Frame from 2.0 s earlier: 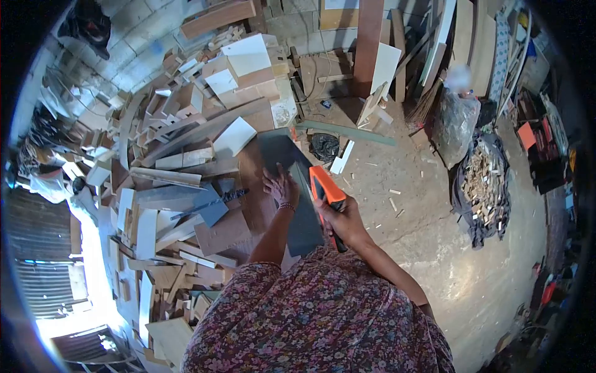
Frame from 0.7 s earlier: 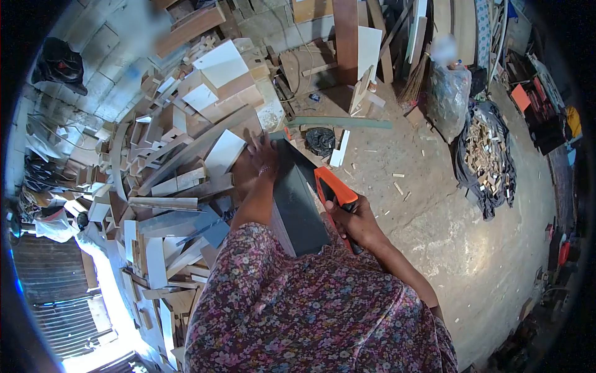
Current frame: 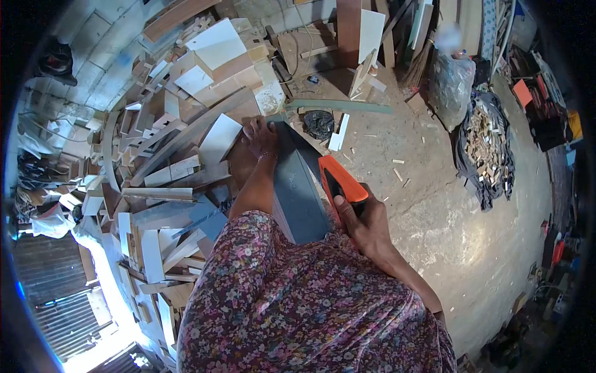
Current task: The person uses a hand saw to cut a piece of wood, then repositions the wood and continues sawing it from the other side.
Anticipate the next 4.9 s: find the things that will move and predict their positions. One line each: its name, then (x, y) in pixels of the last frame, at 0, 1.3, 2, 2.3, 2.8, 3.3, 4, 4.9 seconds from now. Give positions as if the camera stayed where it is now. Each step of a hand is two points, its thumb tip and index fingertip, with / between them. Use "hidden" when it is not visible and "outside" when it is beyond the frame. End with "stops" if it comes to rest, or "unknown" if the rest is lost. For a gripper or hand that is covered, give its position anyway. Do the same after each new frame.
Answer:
hand saw with orange handle: (328, 173) (329, 169) (309, 154) (309, 159) (317, 172) (306, 149) (306, 146) (292, 149)
right hand: (337, 199)/(347, 192) (343, 191)/(348, 186) (316, 172)/(323, 167) (314, 180)/(322, 178) (325, 203)/(331, 197) (310, 164)/(315, 161) (311, 163)/(314, 159) (296, 165)/(301, 162)

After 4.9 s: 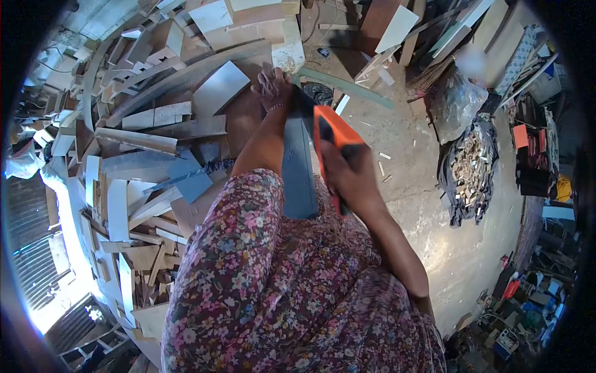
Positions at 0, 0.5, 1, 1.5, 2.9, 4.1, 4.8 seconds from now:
hand saw with orange handle: (323, 126) (346, 133) (313, 109) (316, 107) (330, 133) (322, 97) (324, 104)
right hand: (324, 145)/(328, 143) (359, 145)/(364, 156) (312, 120)/(314, 128) (320, 116)/(325, 126) (326, 157)/(329, 156) (321, 99)/(333, 98) (319, 123)/(335, 118)

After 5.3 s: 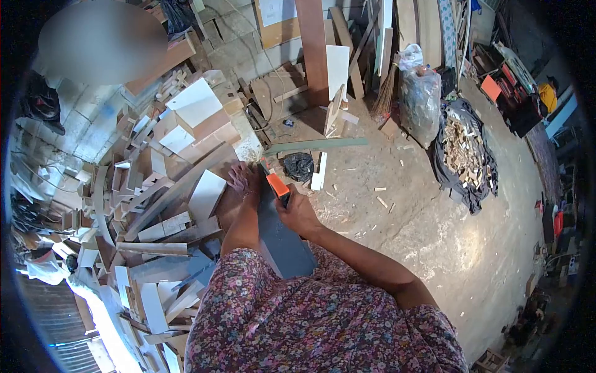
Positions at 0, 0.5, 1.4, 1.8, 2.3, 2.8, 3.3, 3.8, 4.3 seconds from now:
hand saw with orange handle: (275, 184) (277, 187) (282, 204) (281, 206) (273, 191) (276, 203) (276, 196) (286, 206) (263, 192)
right hand: (276, 201)/(285, 193) (273, 194)/(281, 197) (282, 215)/(292, 219) (286, 220)/(290, 227) (276, 198)/(281, 208) (280, 215)/(288, 226) (279, 195)/(288, 206) (289, 215)/(297, 222) (260, 207)/(271, 208)

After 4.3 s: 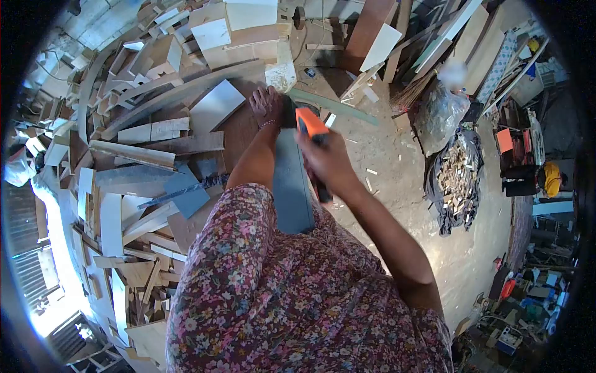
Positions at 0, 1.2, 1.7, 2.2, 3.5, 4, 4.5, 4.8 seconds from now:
hand saw with orange handle: (306, 123) (327, 157) (330, 162) (330, 155) (331, 153) (337, 159) (340, 175) (321, 147)
dark grey rectangular board: (289, 166) (282, 174) (282, 178) (286, 173) stops
left hand: (276, 92)/(270, 91) (282, 131)/(279, 114) (282, 135)/(280, 117) (283, 129)/(280, 113) (285, 131)/(282, 116) (292, 135)/(283, 115) stops
right hand: (298, 138)/(306, 144) (319, 177)/(323, 170) (323, 181)/(325, 179) (325, 173)/(324, 173) (325, 173)/(326, 172) (340, 174)/(341, 175) (338, 198)/(340, 196) (318, 162)/(320, 162)

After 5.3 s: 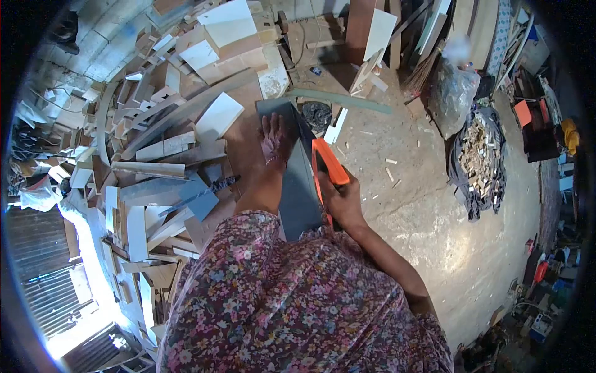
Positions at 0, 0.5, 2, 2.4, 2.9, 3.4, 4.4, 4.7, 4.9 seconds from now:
hand saw with orange handle: (321, 157) (318, 146) (335, 155) (363, 170) (380, 167) (355, 167) (340, 187) (344, 181) (336, 186)
dark grey rectangular board: (294, 171) (293, 169) (297, 176) (311, 184) (317, 170) (302, 175) (303, 183) (310, 183) (305, 183)
left hand: (290, 130)/(282, 117) (285, 130)/(279, 117) (275, 134)/(273, 141) (295, 143)/(286, 141) (308, 145)/(298, 142) (286, 152)/(283, 157) (287, 162)/(282, 163) (293, 160)/(287, 161) (286, 161)/(280, 162)
right hand: (322, 175)/(324, 171) (316, 164)/(317, 164) (329, 175)/(332, 175) (361, 187)/(361, 195) (373, 188)/(374, 194) (350, 190)/(354, 195) (337, 215)/(339, 214) (341, 209)/(342, 201) (333, 214)/(336, 210)

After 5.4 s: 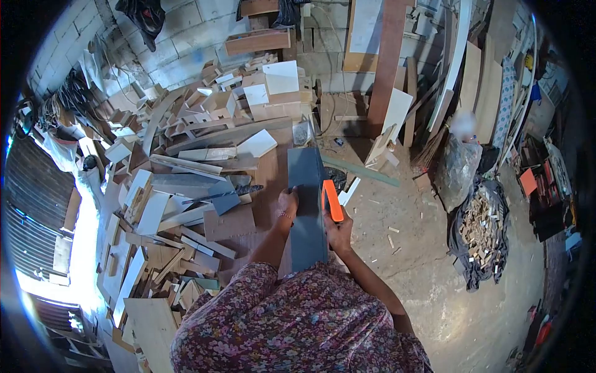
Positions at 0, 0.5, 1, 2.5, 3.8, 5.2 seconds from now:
hand saw with orange handle: (329, 191) (336, 186) (334, 194) (339, 208) (335, 214) (331, 215)
right hand: (325, 211)/(327, 215) (332, 206)/(334, 211) (328, 215)/(329, 216) (334, 230)/(337, 233) (334, 233)/(337, 241) (328, 238)/(329, 240)

